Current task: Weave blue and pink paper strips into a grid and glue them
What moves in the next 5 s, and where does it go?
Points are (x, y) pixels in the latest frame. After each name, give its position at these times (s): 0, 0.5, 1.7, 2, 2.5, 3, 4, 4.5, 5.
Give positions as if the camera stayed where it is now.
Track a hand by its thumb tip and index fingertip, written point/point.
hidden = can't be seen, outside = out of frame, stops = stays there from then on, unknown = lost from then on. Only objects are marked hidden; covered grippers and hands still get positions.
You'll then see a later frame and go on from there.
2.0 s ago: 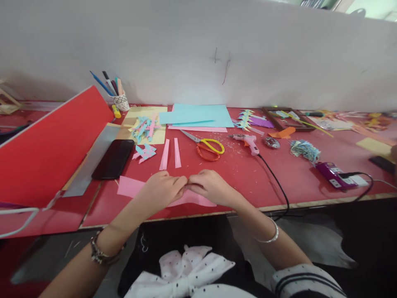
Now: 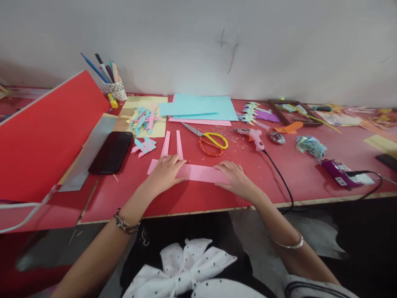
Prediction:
wide pink paper strip: (191, 172) (192, 172) (193, 172) (194, 172) (190, 176) (186, 175) (187, 176) (184, 173) (182, 175)
left hand: (184, 177)/(186, 163) (184, 177)/(186, 165) (184, 176)/(188, 162) (183, 176)/(186, 170) (180, 190)/(192, 183) (174, 185)/(178, 188) (172, 181)/(163, 189) (172, 183)/(166, 189) (163, 183)/(156, 192)
right hand: (215, 182)/(211, 170) (213, 181)/(210, 169) (208, 177)/(210, 170) (210, 171)/(207, 173) (207, 189)/(199, 186) (203, 179)/(204, 185) (201, 176)/(204, 180) (180, 185)/(183, 185) (181, 181)/(184, 185)

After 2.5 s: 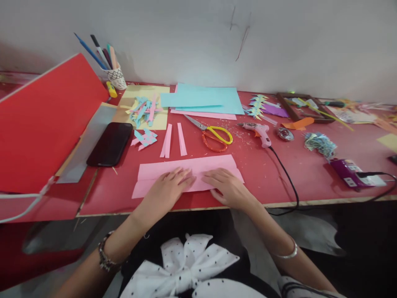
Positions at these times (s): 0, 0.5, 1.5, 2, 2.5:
left hand: (181, 186)/(194, 179) (176, 181)/(179, 183) (174, 176)/(164, 184) (174, 178)/(167, 184) (164, 179)/(157, 187)
right hand: (210, 186)/(202, 182) (206, 176)/(207, 181) (204, 172)/(207, 176) (182, 180)/(185, 181) (183, 176)/(186, 181)

